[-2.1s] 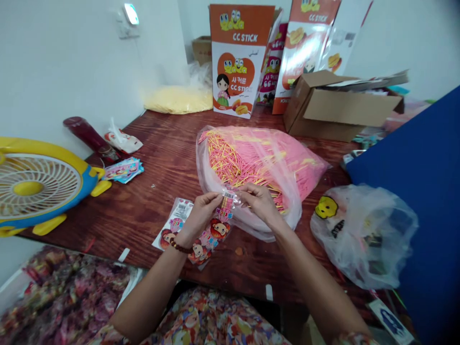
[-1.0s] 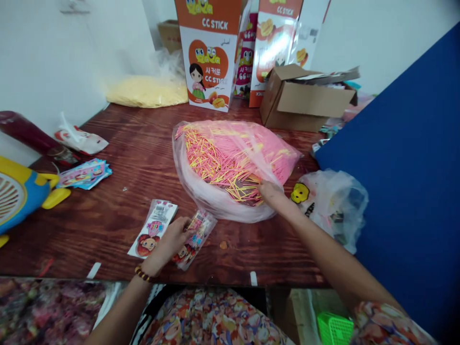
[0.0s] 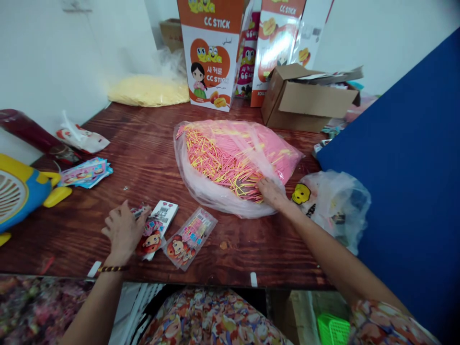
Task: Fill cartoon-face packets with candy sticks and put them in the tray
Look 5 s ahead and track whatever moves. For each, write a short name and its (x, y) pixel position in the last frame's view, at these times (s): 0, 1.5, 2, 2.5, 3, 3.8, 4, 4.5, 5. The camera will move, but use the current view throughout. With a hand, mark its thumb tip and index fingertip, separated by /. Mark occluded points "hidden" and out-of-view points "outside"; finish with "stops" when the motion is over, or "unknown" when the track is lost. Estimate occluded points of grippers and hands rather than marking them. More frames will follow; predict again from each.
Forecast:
clear cartoon-face packet: (141, 222) (140, 226) (147, 221) (201, 221) (203, 225) (206, 230) (206, 230) (212, 220) (210, 210)
bunch of pink candy sticks: hidden (247, 184) (248, 184) (242, 184) (234, 194) (242, 184) (235, 188) (220, 204) hidden
left hand: (148, 207)/(128, 203) (144, 202)/(143, 201) (147, 197)/(150, 195) (210, 201)/(205, 205) (217, 206)/(213, 211) (216, 206)/(214, 217) (216, 204)/(214, 215) (220, 201)/(220, 207) (214, 195)/(218, 199)
right hand: (260, 189)/(257, 189) (241, 185)/(239, 184) (241, 182)/(242, 186) (234, 181)/(233, 183) (226, 195)/(222, 197) (240, 178)/(237, 174) (234, 181)/(230, 179) (225, 191)/(223, 169) (227, 199)/(227, 203)

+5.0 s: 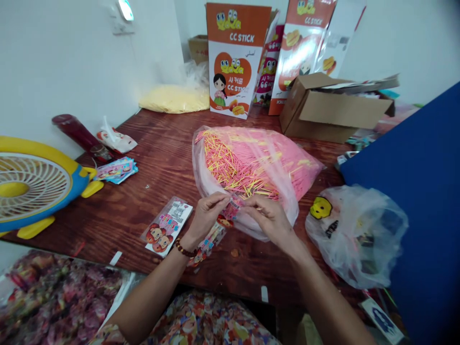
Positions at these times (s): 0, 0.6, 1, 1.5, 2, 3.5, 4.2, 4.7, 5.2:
clear cartoon-face packet: (226, 215) (227, 220) (220, 223) (222, 222) (209, 229) (203, 243) stops
bunch of yellow candy sticks: hidden hidden hidden hidden hidden hidden (248, 197) (258, 190) (257, 191)
left hand: (231, 200)/(234, 204) (234, 213)/(234, 209) (228, 215)/(227, 212) (227, 216)/(227, 213) (216, 221)/(215, 220) (170, 208)/(164, 204) (171, 208)/(167, 204) stops
right hand: (243, 205)/(243, 209) (241, 197)/(242, 203) (252, 203)/(249, 206) (247, 206)/(247, 206) (254, 205)/(252, 205) (256, 201)/(253, 201) (250, 203)/(250, 203) (252, 191)/(254, 190) (253, 194)/(252, 194)

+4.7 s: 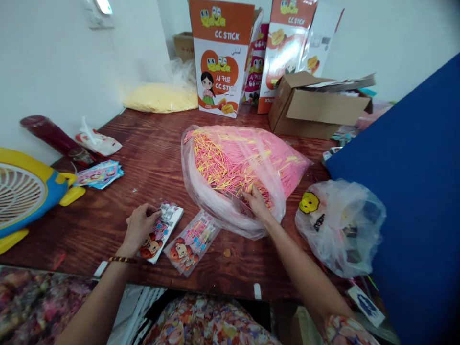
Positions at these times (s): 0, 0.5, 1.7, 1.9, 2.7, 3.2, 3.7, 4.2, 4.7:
clear cartoon-face packet: (158, 230) (155, 231) (179, 234) (189, 235) (201, 239) (204, 242) (209, 243) (209, 238) (208, 229)
bunch of yellow candy sticks: (248, 190) (247, 191) (246, 188) (245, 196) (221, 204) (224, 208) (243, 197) (231, 203) (220, 209)
left hand: (160, 211)/(156, 214) (160, 209)/(158, 211) (187, 210)/(184, 212) (199, 211)/(196, 215) (212, 218)/(208, 227) (216, 221)/(208, 231) (219, 218)/(212, 230) (220, 215)/(218, 223) (219, 209)/(220, 214)
right hand: (243, 191)/(244, 190) (243, 194)/(243, 194) (242, 189)/(241, 194) (243, 196)/(242, 200) (220, 209)/(221, 214) (221, 213)/(220, 216) (241, 190)/(233, 190) (227, 201)/(219, 196) (225, 205)/(215, 192)

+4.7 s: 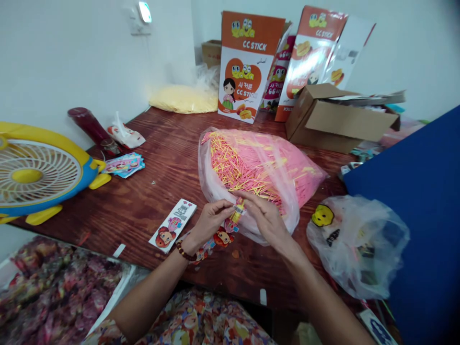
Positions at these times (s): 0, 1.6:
clear cartoon-face packet: (228, 225) (206, 237)
left hand: (236, 208)/(236, 214) (208, 216)/(209, 209)

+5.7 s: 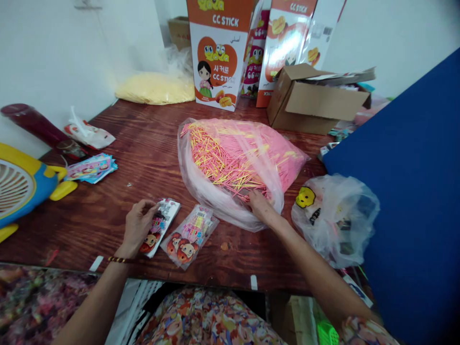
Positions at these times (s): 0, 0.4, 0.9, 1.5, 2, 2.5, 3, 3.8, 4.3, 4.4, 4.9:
clear cartoon-face packet: (157, 227) (157, 227) (156, 227) (149, 224) (184, 227) (207, 224) (212, 226) (215, 221) (218, 213) (218, 212) (209, 206)
bunch of pink and yellow candy sticks: hidden hidden hidden (252, 189) (249, 187) (235, 193) (235, 197) (241, 189) (225, 205) hidden hidden
left hand: (159, 206)/(157, 208) (161, 208)/(159, 207) (158, 206)/(157, 206) (148, 199)/(147, 198) (193, 199)/(190, 202) (221, 203)/(212, 212) (224, 205)/(215, 214) (223, 202)/(218, 213) (226, 200)/(227, 203) (226, 200)/(227, 202) (205, 189)/(210, 194)

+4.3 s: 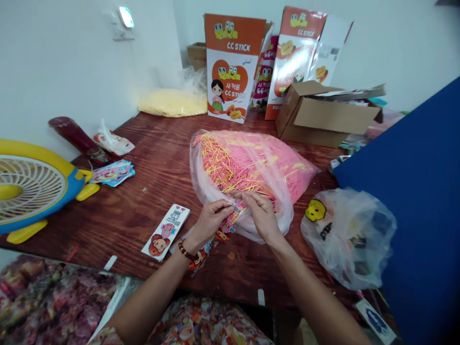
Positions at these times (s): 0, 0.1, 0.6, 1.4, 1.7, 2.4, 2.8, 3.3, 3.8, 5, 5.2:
clear cartoon-face packet: (227, 220) (227, 219) (221, 213) (210, 222) (209, 225) (197, 238) (199, 242) stops
left hand: (236, 208)/(236, 211) (236, 208)/(236, 210) (217, 196)/(221, 201) (213, 197)/(218, 197) (217, 213)/(219, 207) (199, 231)/(198, 228) (193, 239)/(196, 227) (179, 223)/(179, 214) (173, 214)/(169, 209) (249, 176)/(248, 179) (251, 172)/(249, 174)
right hand: (244, 193)/(235, 196) (242, 194)/(233, 197) (258, 179)/(254, 187) (226, 200)/(228, 207) (226, 201)/(227, 205) (206, 220)/(208, 225) (219, 218)/(217, 217) unknown

